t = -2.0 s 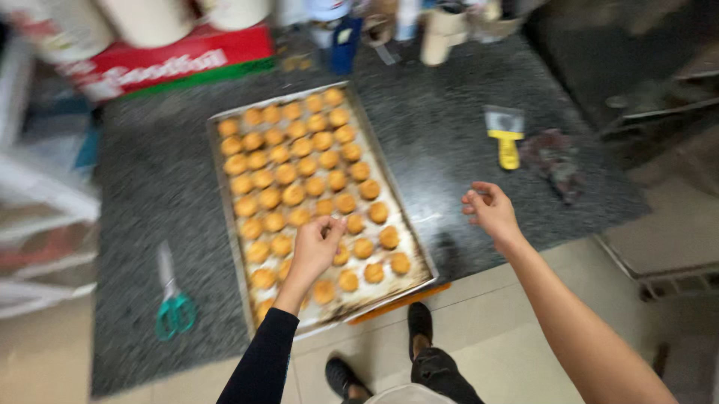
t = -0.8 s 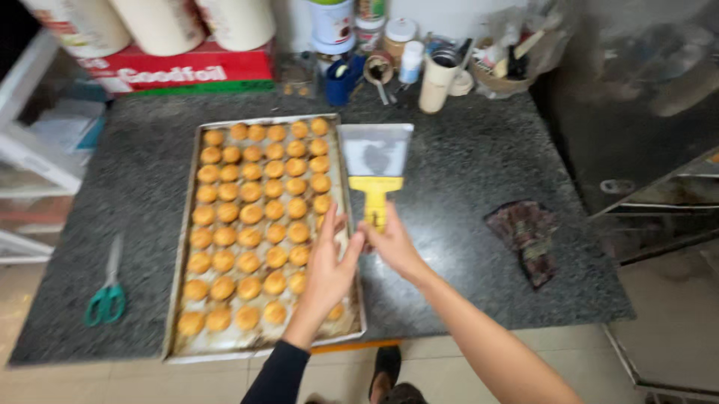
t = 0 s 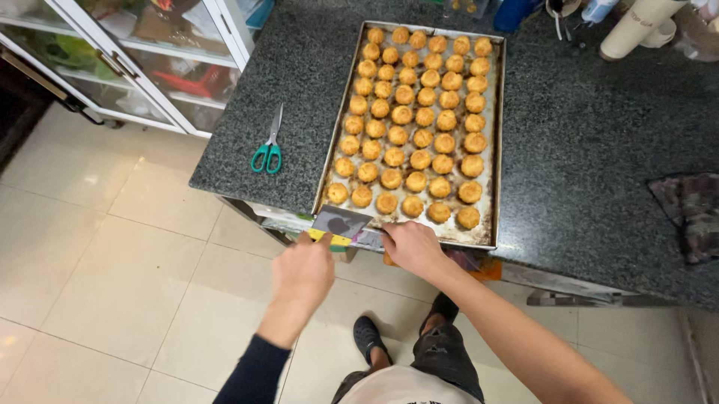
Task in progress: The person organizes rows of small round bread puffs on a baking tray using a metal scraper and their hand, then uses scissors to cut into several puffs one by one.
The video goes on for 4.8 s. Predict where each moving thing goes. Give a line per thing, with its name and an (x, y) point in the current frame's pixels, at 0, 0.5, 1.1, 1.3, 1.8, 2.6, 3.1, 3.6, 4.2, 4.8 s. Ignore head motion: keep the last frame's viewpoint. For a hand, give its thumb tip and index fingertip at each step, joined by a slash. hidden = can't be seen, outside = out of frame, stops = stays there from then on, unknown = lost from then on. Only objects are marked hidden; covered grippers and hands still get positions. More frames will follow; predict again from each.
metal scraper with yellow handle: (335, 231) (341, 227) (342, 222) (327, 224) (270, 199) (351, 181) (359, 166) (339, 166) (302, 127) (354, 152)
round bread puff: (362, 196) (362, 196) (362, 196) (359, 191) hidden hidden hidden (350, 213) stops
round bread puff: (344, 167) (344, 167) (344, 167) (344, 167) (344, 167) (344, 167) (344, 167) (343, 169) (335, 180) (335, 180)
round bread puff: (367, 172) (367, 172) (367, 172) (367, 172) (367, 172) (367, 172) (367, 172) (362, 178) (355, 185) hidden
left hand: (325, 255)/(327, 236) (338, 250)/(337, 235) (340, 247)/(339, 232) (325, 245)/(324, 234) (277, 226)/(276, 205) (348, 212)/(345, 201) (354, 202)/(351, 183) (331, 196)/(333, 192) (300, 170)/(303, 155) (358, 187)/(352, 177)
right hand: (383, 239)/(386, 233) (381, 250)/(388, 232) (379, 211)/(382, 205) (352, 202)/(350, 173) (340, 212)/(326, 187) (390, 162)/(388, 155) (389, 161)/(388, 156) (350, 176)/(343, 148) (356, 160)/(358, 150) (389, 145)/(393, 134)

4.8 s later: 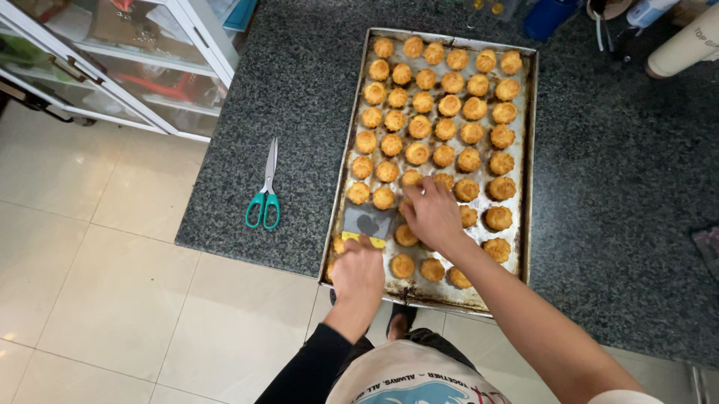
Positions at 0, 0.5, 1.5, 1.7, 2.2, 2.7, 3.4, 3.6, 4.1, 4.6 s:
metal scraper with yellow handle: (365, 233) (364, 222) (306, 205) (343, 210) (364, 198) (367, 194) (287, 196) (296, 180) (364, 181) (368, 168)
round bread puff: (358, 193) (359, 189) (343, 219) stops
round bread puff: (383, 199) (383, 194) (371, 227) stops
round bread puff: (362, 167) (362, 167) (362, 167) (362, 167) (362, 167) (362, 168) (354, 186) (351, 194) hidden hidden
left hand: (368, 255)/(360, 242) (362, 241)/(356, 218) (299, 233)/(302, 209) (335, 231)/(339, 211) (366, 219)/(360, 210) (368, 217)/(359, 198) (280, 224)/(284, 204) (292, 207)/(290, 183) (364, 200)/(360, 190) (366, 189)/(359, 169)
right hand: (404, 208)/(407, 193) (387, 196)/(389, 174) (364, 210)/(370, 187) (402, 198)/(405, 186) (399, 206)/(408, 192) (399, 192)/(414, 195) (358, 197)/(357, 173) (355, 200)/(360, 177) (399, 191)/(402, 165) (400, 164)/(405, 155)

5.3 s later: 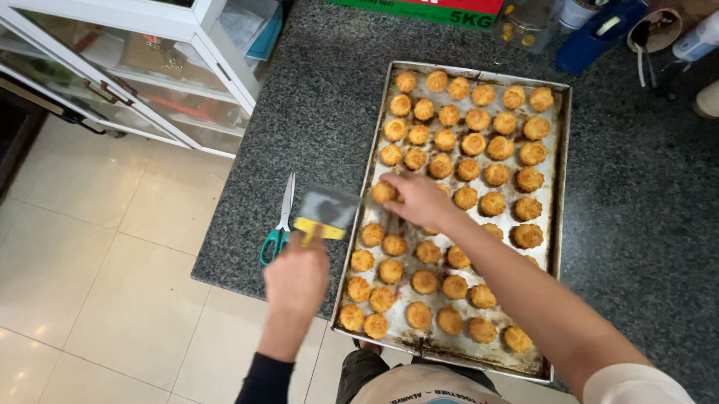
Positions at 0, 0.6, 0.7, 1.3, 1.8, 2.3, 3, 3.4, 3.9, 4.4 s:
metal scraper with yellow handle: (322, 222) (377, 196) (385, 195) (395, 180) (377, 190) (336, 181) (397, 158) (398, 156) (377, 167) (352, 151)
round bread puff: (391, 155) (391, 155) (391, 155) (394, 149) (391, 155) (380, 176) stops
round bread puff: (416, 158) (416, 158) (416, 158) (417, 153) hidden hidden hidden hidden (403, 187) (403, 187)
round bread puff: (395, 129) (395, 129) (395, 129) (395, 129) (395, 129) (395, 129) (395, 129) (397, 123) (396, 130) (386, 147)
round bread puff: (419, 135) (419, 135) (419, 135) (419, 135) (419, 135) (419, 135) (419, 135) (418, 130) (413, 146) (407, 164)
left hand: (319, 250)/(321, 228) (373, 219)/(372, 197) (382, 212)/(381, 200) (390, 200)/(387, 183) (364, 210)/(368, 195) (333, 209)/(331, 186) (403, 181)/(394, 172) (396, 174)/(391, 155) (366, 186)/(370, 171) (349, 175)/(349, 152)
right hand: (383, 206)/(381, 180) (428, 209)/(428, 185) (429, 218)/(429, 194) (422, 162)/(425, 140) (393, 167)/(387, 147) (390, 186)/(392, 164) (420, 201)/(422, 184) (429, 151)/(436, 148) (401, 148)/(388, 124) (409, 145)/(408, 123)

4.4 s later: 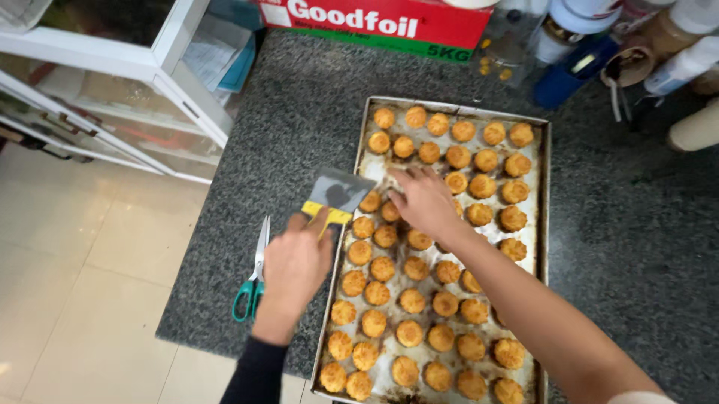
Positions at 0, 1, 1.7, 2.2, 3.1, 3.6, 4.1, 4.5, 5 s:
metal scraper with yellow handle: (330, 208) (388, 170) (311, 181) (387, 152) (389, 167) (326, 182) (309, 182) (308, 190) (329, 250)
round bread puff: (390, 211) hidden (393, 226) stops
round bread puff: (379, 143) (388, 138) (380, 167) hidden hidden (379, 195) stops
round bread puff: (403, 147) (411, 144) hidden hidden hidden (400, 206) stops
round bread puff: (384, 118) (384, 118) (384, 118) (384, 118) (384, 139) (404, 131) (400, 136) (377, 147) (380, 151)
left hand: (327, 234)/(326, 209) (380, 192)/(381, 171) (309, 205)/(306, 184) (384, 169)/(380, 156) (370, 171)/(367, 174) (316, 206)/(322, 188) (304, 204)/(304, 184) (301, 212)/(301, 192) (318, 280)/(322, 249)
right hand: (391, 195)/(390, 171) (408, 142)/(407, 120) (376, 180)/(367, 158) (411, 191)/(413, 176) (417, 160)/(419, 148) (414, 141)/(421, 125) (395, 146)/(398, 126) (375, 152)/(384, 138) (441, 184)/(438, 188)

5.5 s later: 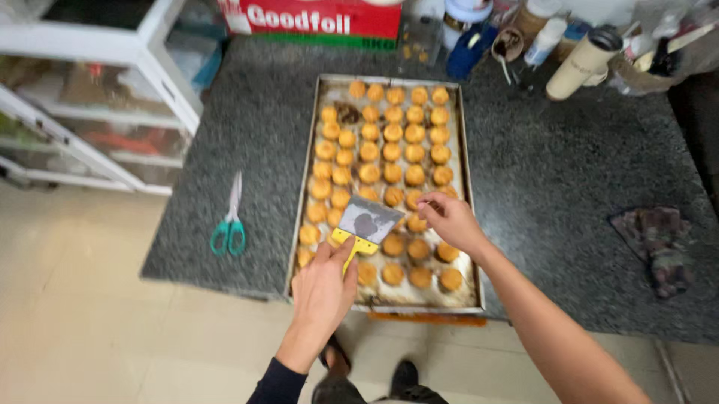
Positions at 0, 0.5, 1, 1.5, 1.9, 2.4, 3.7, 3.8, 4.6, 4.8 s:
metal scraper with yellow handle: (358, 237) (383, 323) (392, 309) (387, 297) (385, 287) (381, 303) (388, 272) (389, 272) (372, 273) (326, 258)
round bread puff: (366, 274) (366, 274) (366, 274) (366, 274) (368, 258) (370, 265) (361, 279) stops
round bread puff: (392, 274) (392, 274) (392, 274) (392, 274) (395, 259) (391, 267) hidden hidden (383, 288) (383, 288)
round bread puff: (397, 241) (397, 241) (397, 241) (397, 241) (397, 241) (397, 241) (397, 241) (401, 240) (392, 252) (389, 256)
left hand: (354, 264)/(353, 239) (383, 350)/(376, 328) (400, 333)/(387, 316) (391, 319)/(381, 301) (394, 306)/(386, 302) (375, 335)/(371, 310) (401, 290)/(396, 293) (401, 292)/(396, 293) (363, 294)/(361, 292) (320, 279)/(319, 275)
right hand: (421, 207)/(418, 202) (421, 297)/(428, 304) (425, 300)/(432, 305) (420, 293)/(428, 297) (417, 295)/(424, 297) (376, 278)/(372, 253) (427, 282)/(429, 279) (428, 279)/(430, 275) (381, 255)/(372, 226) (376, 254)/(366, 228)

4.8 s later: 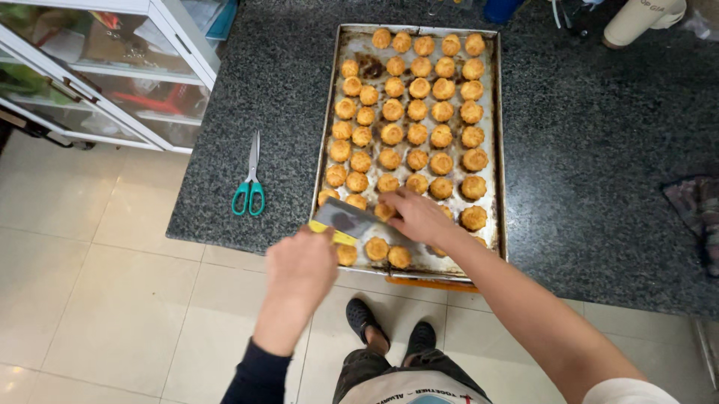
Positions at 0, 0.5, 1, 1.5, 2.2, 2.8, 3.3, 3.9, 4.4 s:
metal scraper with yellow handle: (337, 228) (357, 216) (397, 219) (404, 219) (406, 206) (394, 211) (340, 192) (385, 187) (396, 176)
round bread puff: (417, 184) (417, 184) (417, 184) (417, 184) (418, 178) hidden hidden (403, 207) (403, 207)
left hand: (331, 249)/(330, 245) (347, 236)/(347, 222) (404, 243)/(400, 242) (414, 243)/(408, 243) (413, 227)/(407, 229) (389, 228)/(388, 231) (343, 209)/(333, 196) (386, 209)/(383, 206) (401, 197)/(396, 198)
right hand: (391, 224)/(382, 197) (417, 203)/(417, 193) (439, 188)/(441, 184) (446, 180)/(446, 178) (446, 179)/(447, 176) (404, 188)/(395, 157) (391, 197)/(375, 176) (472, 153)/(488, 128) (492, 161)/(498, 131)

